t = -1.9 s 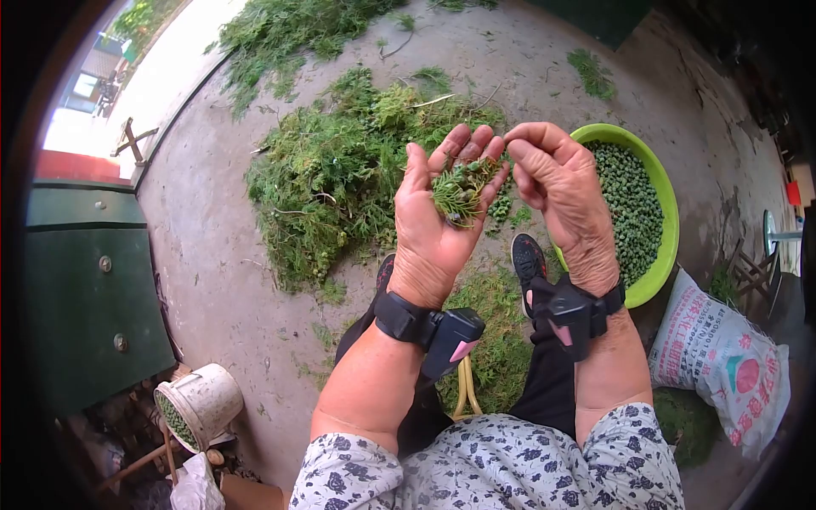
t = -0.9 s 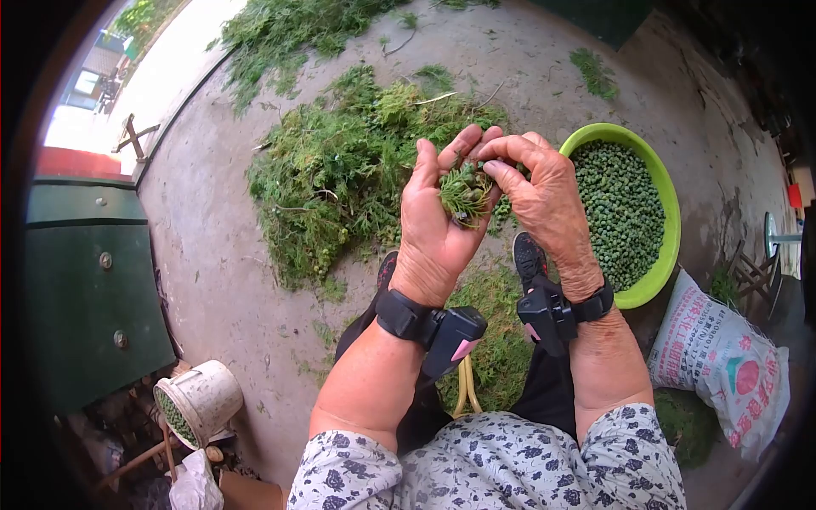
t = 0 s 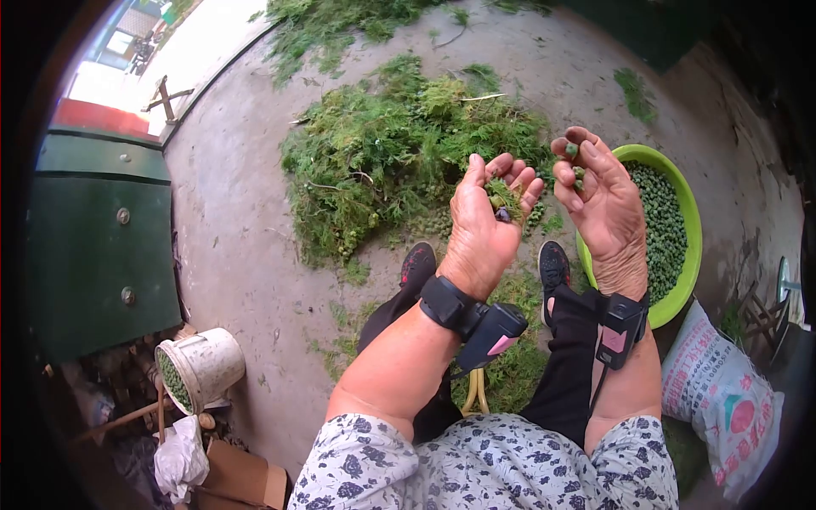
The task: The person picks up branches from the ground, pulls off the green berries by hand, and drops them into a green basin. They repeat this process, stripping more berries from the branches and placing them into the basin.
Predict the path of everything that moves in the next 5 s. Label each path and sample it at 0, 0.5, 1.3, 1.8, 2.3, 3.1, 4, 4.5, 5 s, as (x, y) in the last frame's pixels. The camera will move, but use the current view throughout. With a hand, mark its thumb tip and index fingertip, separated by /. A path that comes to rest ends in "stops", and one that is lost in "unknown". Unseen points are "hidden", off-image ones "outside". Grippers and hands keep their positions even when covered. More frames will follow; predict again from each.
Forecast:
handful of cypress sprigs with berries: (504, 201) (507, 188) (515, 178) (519, 180) (516, 190) (520, 182) (508, 173) (505, 166) (497, 166)
left hand: (472, 156)/(509, 158) (484, 148)/(511, 146) (477, 138)/(519, 134) (478, 140)/(521, 134) (486, 140)/(532, 139) (482, 143)/(524, 138) (468, 135)/(512, 128) (460, 132)/(505, 123) (453, 133)/(502, 118)
right hand: (587, 143)/(572, 136) (528, 176)/(520, 170) (564, 150)/(555, 140) (598, 135)/(576, 137) (533, 179)/(534, 159) (585, 138)/(569, 139) (541, 178)/(539, 160) (567, 155)/(554, 141) (520, 192)/(523, 184)

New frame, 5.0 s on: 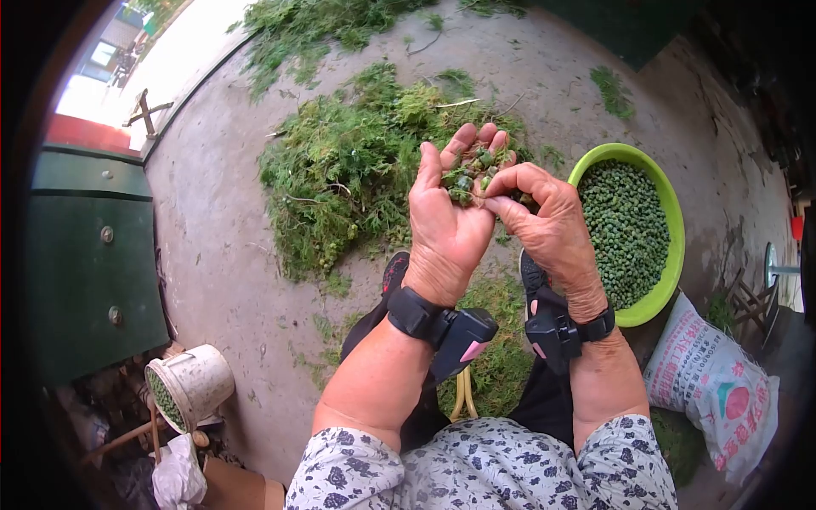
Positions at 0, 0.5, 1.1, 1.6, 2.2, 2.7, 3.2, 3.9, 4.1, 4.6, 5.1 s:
handful of cypress sprigs with berries: (469, 176) (472, 174) (476, 176) (478, 179) (484, 186) (484, 188) (490, 191) (484, 190) (484, 191) stops
left hand: (424, 145)/(473, 127) (425, 142)/(475, 123) (428, 142)/(479, 124) (434, 142)/(485, 130) (445, 140)/(495, 133) (447, 143)/(495, 135) (455, 143)/(504, 139) (453, 141)/(499, 139) (455, 142)/(503, 140) (452, 154)/(485, 157) (457, 157)/(496, 157)
right hand: (493, 202)/(496, 194) (515, 183)/(513, 164) (528, 178)/(522, 165) (517, 183)/(511, 172) (511, 176)/(519, 161) (553, 156)/(538, 143) (524, 170)/(524, 165) (516, 181)/(508, 166) (511, 188)/(507, 174) (585, 153)/(576, 157) (691, 196)/(680, 193)

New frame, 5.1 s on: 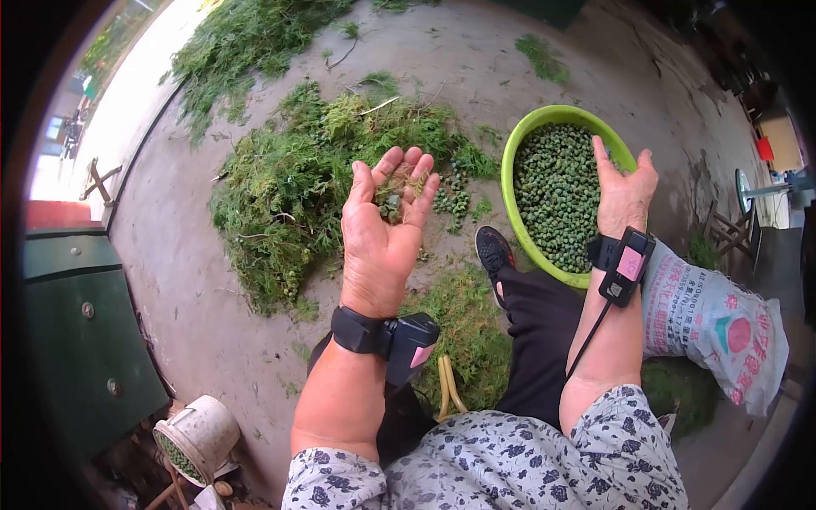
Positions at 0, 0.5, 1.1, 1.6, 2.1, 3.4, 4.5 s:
left hand: (357, 165)/(399, 154) (354, 159)/(407, 134) (341, 157)/(404, 131) (340, 158)/(402, 131) (336, 159)/(392, 129) (337, 160)/(394, 135) (331, 160)/(399, 136)
right hand: (629, 139)/(618, 138) (584, 108)/(576, 99) (413, 189)/(405, 172) (414, 187)/(406, 174) (401, 196)/(396, 179) (410, 178)/(408, 158) (410, 177)/(403, 180)

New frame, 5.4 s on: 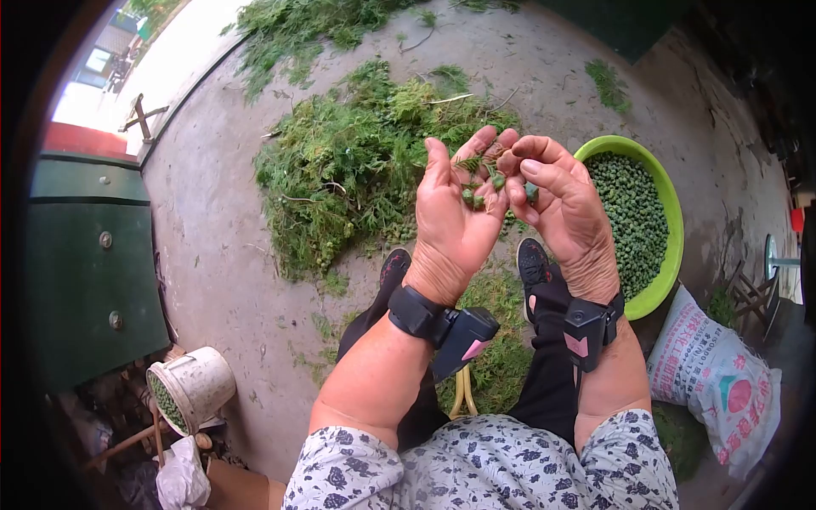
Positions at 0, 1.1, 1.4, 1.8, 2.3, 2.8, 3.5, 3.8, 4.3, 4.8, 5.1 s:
handful of cypress sprigs with berries: (477, 182) (472, 178) (483, 171) (528, 206) hidden hidden hidden hidden hidden hidden hidden
left hand: (429, 139)/(493, 132) (430, 138)/(498, 132) (431, 140)/(496, 135) (500, 163)/(550, 180) (587, 365)/(596, 342) (454, 177)/(458, 169) (353, 197)/(375, 183) (341, 193)/(365, 183) (311, 200)/(341, 188) (302, 201)/(331, 186) (310, 198)/(338, 186)
right hand: (526, 162)/(520, 152) (482, 200)/(477, 178) (535, 160)/(526, 150) (650, 176)/(649, 173) (676, 219)/(684, 212) (637, 190)/(634, 183) (487, 247)/(488, 240) (477, 258)/(480, 259) (440, 217)/(448, 226) (419, 172)/(414, 173) (433, 175)/(428, 183)

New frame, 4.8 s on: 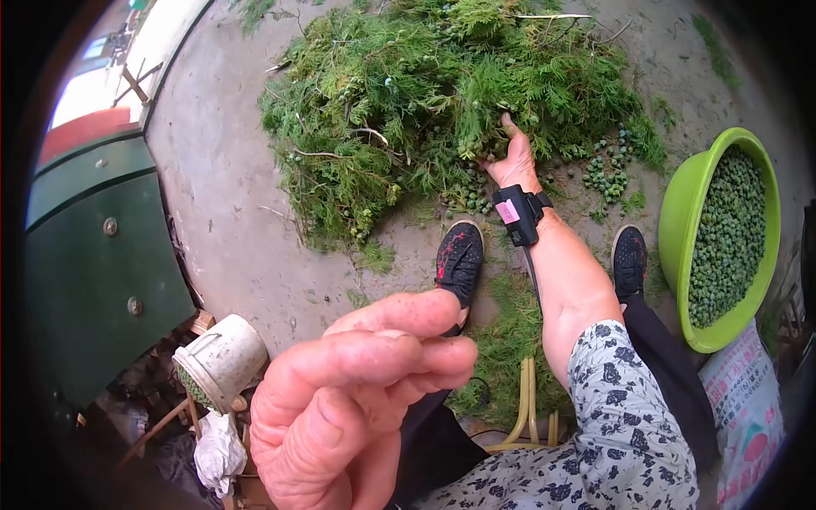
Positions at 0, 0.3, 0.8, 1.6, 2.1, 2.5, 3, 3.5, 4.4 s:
handful of green berries with sprigs: (495, 150) (518, 154) (626, 196) (668, 480) (704, 357) (679, 319) (720, 322) (717, 314) (724, 352)
left hand: (258, 425)/(347, 333) (282, 392)/(372, 315) (377, 283)/(469, 224) (647, 329)/(753, 294) (707, 281)/(779, 252) (644, 209)/(746, 157) (724, 229)/(782, 198) (722, 214)/(790, 194) (746, 258)/(782, 274)
right hand: (501, 117)/(492, 116) (525, 127)/(516, 136) (682, 108)/(627, 130) unknown

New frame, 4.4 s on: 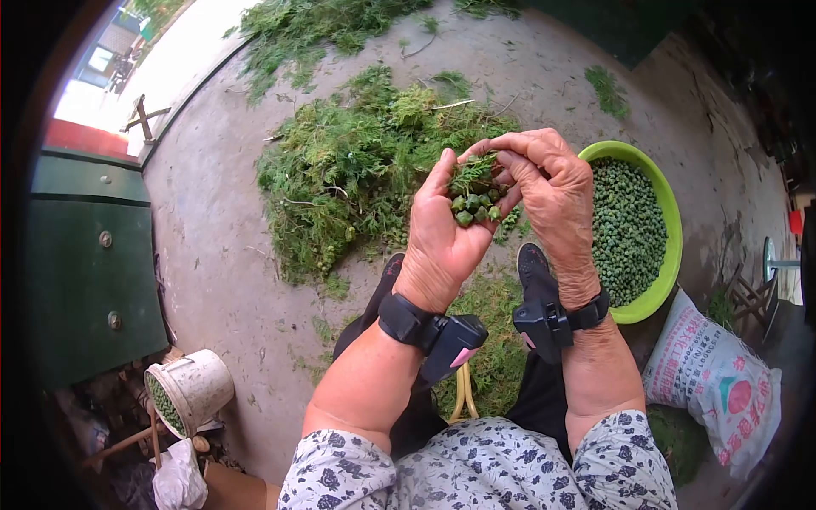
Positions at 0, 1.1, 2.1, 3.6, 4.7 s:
handful of green berries with sprigs: (474, 191) (473, 199) (461, 189) (458, 191) (418, 170)
left hand: (442, 151)/(479, 150) (455, 158)/(470, 159) (428, 145)/(467, 142) (415, 149)/(465, 139) (370, 145)/(412, 120)
right hand: (510, 154)/(499, 144) (493, 163)/(484, 149) (489, 155)/(482, 155) (482, 163)/(470, 157) (484, 156)/(473, 146)

